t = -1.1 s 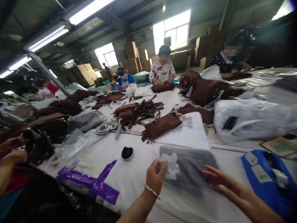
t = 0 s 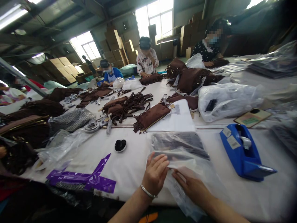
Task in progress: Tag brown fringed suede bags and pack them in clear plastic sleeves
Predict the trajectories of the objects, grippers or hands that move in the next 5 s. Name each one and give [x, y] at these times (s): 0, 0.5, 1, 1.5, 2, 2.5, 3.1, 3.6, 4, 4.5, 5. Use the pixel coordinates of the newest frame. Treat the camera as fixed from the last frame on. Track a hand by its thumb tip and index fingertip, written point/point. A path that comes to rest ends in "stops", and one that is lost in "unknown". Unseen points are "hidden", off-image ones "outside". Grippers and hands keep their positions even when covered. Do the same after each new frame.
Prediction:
dark bag in a clear plastic sleeve: [179, 151] [177, 154] [177, 151] [176, 151] [178, 152] [182, 167] [186, 167] [184, 164] stops
left hand: [166, 169]/[171, 165] [167, 181]/[171, 177] [152, 180]/[161, 172] [145, 190]/[165, 175] [152, 180]/[158, 170] [149, 162]/[150, 164] [171, 162]/[170, 162] stops

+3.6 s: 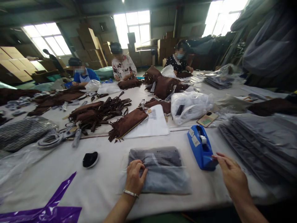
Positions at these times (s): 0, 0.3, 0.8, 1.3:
right hand: [219, 159]/[214, 158] [220, 169]/[219, 167] [217, 157]/[220, 149] unknown

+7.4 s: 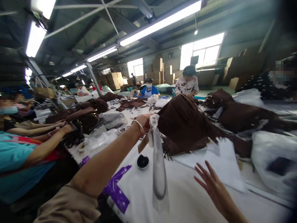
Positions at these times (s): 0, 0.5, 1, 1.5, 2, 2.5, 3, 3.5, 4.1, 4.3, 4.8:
brown fringed suede bag: [185, 124] outside outside outside stops
plastic-wrapped bag strap: [159, 167] outside outside outside outside outside outside outside outside outside outside
left hand: [156, 117]/[158, 118] [174, 189]/[178, 196] [177, 203]/[176, 195] [174, 202]/[175, 198] [180, 212]/[181, 208] [172, 213]/[175, 206] [178, 213]/[176, 198] [164, 178]/[165, 171] [181, 216]/[179, 206] outside/[174, 215] outside

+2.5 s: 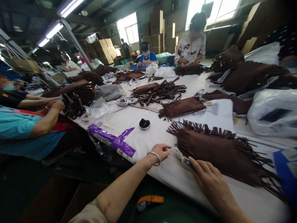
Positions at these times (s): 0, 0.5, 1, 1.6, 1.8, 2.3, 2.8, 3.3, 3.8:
plastic-wrapped bag strap: [187, 162] [185, 164] [186, 164] [188, 163] [187, 161] [186, 168] [168, 164] [149, 159] [163, 192]
left hand: [170, 153]/[172, 150] [174, 152]/[173, 144] [163, 132]/[164, 127] [177, 153]/[176, 148] [173, 162]/[171, 155] [170, 173]/[168, 165] unknown
right hand: [195, 173]/[191, 161] [191, 176]/[189, 163] [193, 179]/[191, 164] [200, 169]/[192, 156] [202, 164]/[191, 152] [201, 176]/[191, 165] [177, 184]/[172, 165] [178, 174]/[174, 171] [203, 172]/[194, 160]

